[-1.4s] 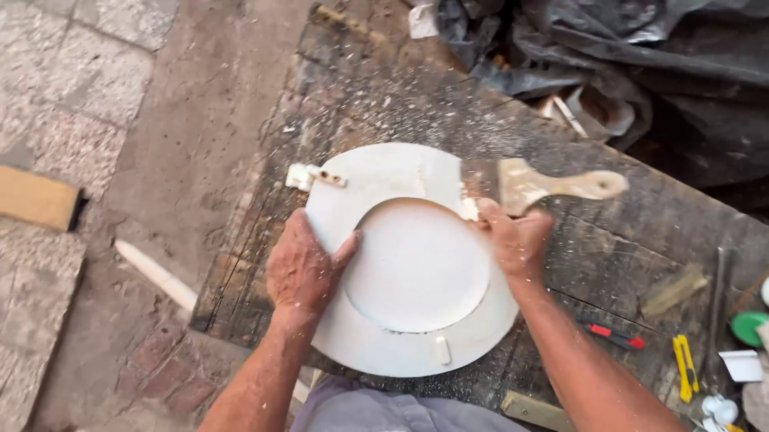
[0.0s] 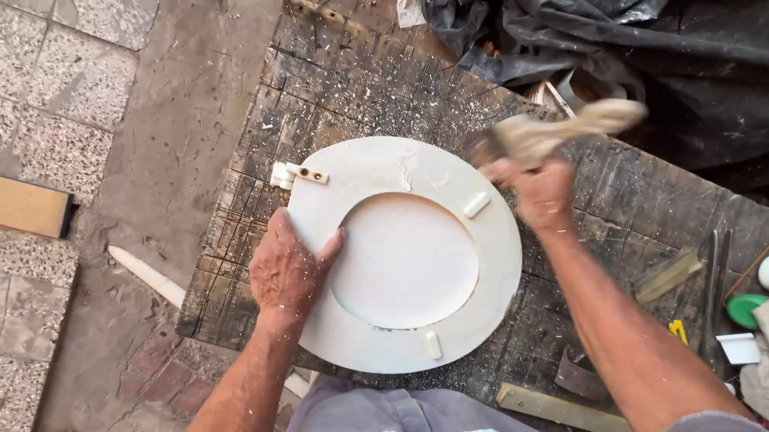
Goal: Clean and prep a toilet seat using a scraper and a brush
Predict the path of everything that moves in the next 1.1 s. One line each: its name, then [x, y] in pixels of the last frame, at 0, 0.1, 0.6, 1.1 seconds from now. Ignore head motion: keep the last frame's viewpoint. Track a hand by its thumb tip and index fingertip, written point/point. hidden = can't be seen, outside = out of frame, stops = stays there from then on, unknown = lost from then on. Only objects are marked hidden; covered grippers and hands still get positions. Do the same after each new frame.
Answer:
wide scraper with wooden handle: [547, 134] [598, 114] [552, 122] [519, 133]
right hand: [499, 164]/[507, 165] [519, 144]/[526, 147] [491, 166]/[498, 159] [471, 182]/[478, 179]

